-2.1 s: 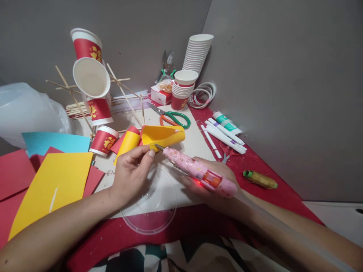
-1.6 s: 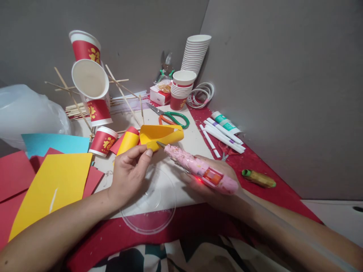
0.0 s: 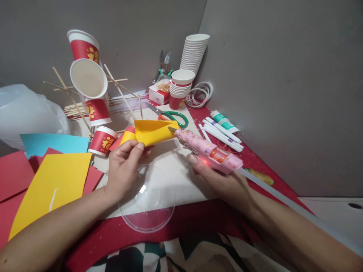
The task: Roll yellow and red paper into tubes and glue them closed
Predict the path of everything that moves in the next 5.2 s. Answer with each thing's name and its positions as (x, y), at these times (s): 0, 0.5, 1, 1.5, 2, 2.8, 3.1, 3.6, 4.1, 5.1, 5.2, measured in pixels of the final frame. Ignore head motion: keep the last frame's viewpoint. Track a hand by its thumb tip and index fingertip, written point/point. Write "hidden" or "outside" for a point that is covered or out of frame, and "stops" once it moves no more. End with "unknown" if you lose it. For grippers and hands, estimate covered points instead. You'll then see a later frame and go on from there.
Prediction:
rolled yellow paper tube: (155, 131) (154, 131) (154, 131) (155, 131) (174, 162) stops
pink hot glue gun: (208, 150) (209, 147) (209, 146) (205, 154) (221, 151) (211, 143) (208, 144) (216, 144) (220, 142) hidden hidden
left hand: (147, 142)/(147, 145) (145, 143)/(145, 143) (145, 142)/(144, 144) (145, 142)/(146, 144) (154, 150)/(151, 143) (276, 251)/(270, 233) (281, 252)/(280, 244) (255, 248)/(250, 241) (345, 246)/outside (165, 162)/(160, 160) (164, 160)/(164, 161)
right hand: (186, 154)/(190, 161) (188, 151)/(199, 168) (188, 151)/(201, 169) (184, 160)/(183, 165) (198, 154)/(192, 149) (199, 148)/(210, 156) (197, 151)/(207, 156) (200, 151)/(210, 156) (204, 147)/(221, 157) unknown

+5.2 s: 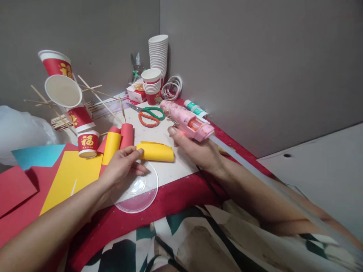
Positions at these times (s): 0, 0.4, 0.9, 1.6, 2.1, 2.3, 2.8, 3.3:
rolled yellow paper tube: (155, 152) (142, 138) (142, 139) stops
pink hot glue gun: hidden (187, 126) (167, 154) (161, 160) (161, 160) (161, 159) (164, 158) (165, 156)
left hand: (143, 151)/(143, 152) (135, 144)/(138, 143) (136, 151)/(140, 151) (136, 152)/(141, 156) (136, 152)/(141, 156) (136, 152)/(141, 155) (134, 152)/(139, 153) (133, 151)/(138, 151)

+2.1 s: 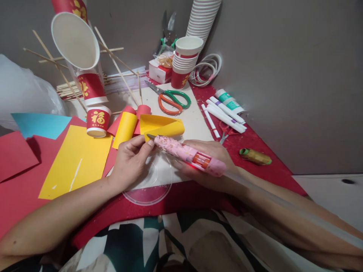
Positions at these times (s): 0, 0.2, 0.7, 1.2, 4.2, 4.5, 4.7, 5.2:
rolled yellow paper tube: (161, 126) (161, 126) (160, 125) (159, 124) (150, 121) (153, 122) (155, 122) (160, 124)
pink hot glue gun: (188, 155) (189, 154) (191, 153) (194, 151) (208, 138) (200, 143) (196, 146) (189, 152)
left hand: (158, 140)/(163, 146) (158, 141)/(162, 145) (156, 140)/(160, 142) (156, 139)/(159, 139) (144, 136)/(148, 134) (147, 136)/(152, 137) (150, 136)/(154, 137) (155, 138)/(159, 138)
right hand: (170, 159)/(176, 163) (171, 159)/(174, 161) (171, 158)/(173, 160) (173, 157)/(172, 156) (186, 143)/(178, 136) (179, 151)/(172, 143) (178, 152)/(170, 146) (173, 157)/(172, 158)

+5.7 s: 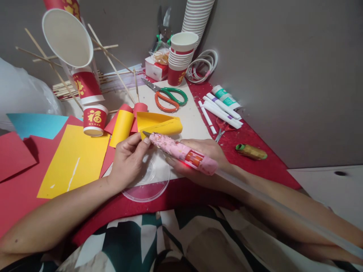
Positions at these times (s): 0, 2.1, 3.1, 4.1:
rolled yellow paper tube: (159, 124) (137, 111) (155, 129) (153, 147)
left hand: (152, 139)/(156, 139) (125, 126)/(131, 124) (145, 139)/(152, 143) (146, 143)/(150, 154)

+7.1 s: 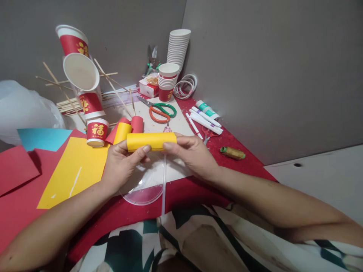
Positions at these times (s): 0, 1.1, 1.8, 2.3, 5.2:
left hand: (152, 146)/(147, 148) (154, 149)/(150, 151) (155, 147)/(151, 148) (154, 146)/(151, 147) (24, 65)/(26, 62)
right hand: (161, 146)/(159, 149) (161, 152)/(160, 151) (162, 149)/(174, 157) (167, 139)/(181, 154) unknown

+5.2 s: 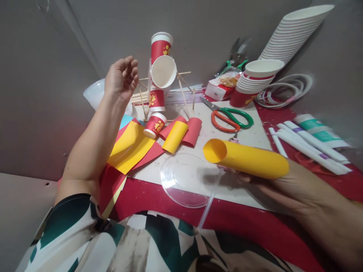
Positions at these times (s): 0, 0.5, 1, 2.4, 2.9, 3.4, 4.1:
rolled yellow paper tube: hidden hidden (237, 172) (237, 174) (245, 161) (243, 155) (255, 150)
flat yellow paper sheet: (130, 147) (130, 147) (130, 153) (96, 147) (102, 149) stops
short red paper cup: (155, 125) (155, 125) (155, 125) (155, 125) (151, 127) (120, 123) hidden
left hand: (128, 60)/(130, 58) (128, 90)/(129, 89) (123, 144)/(118, 135) (88, 134)/(87, 134) (154, 137)/(143, 113) (122, 133)/(113, 109) unknown

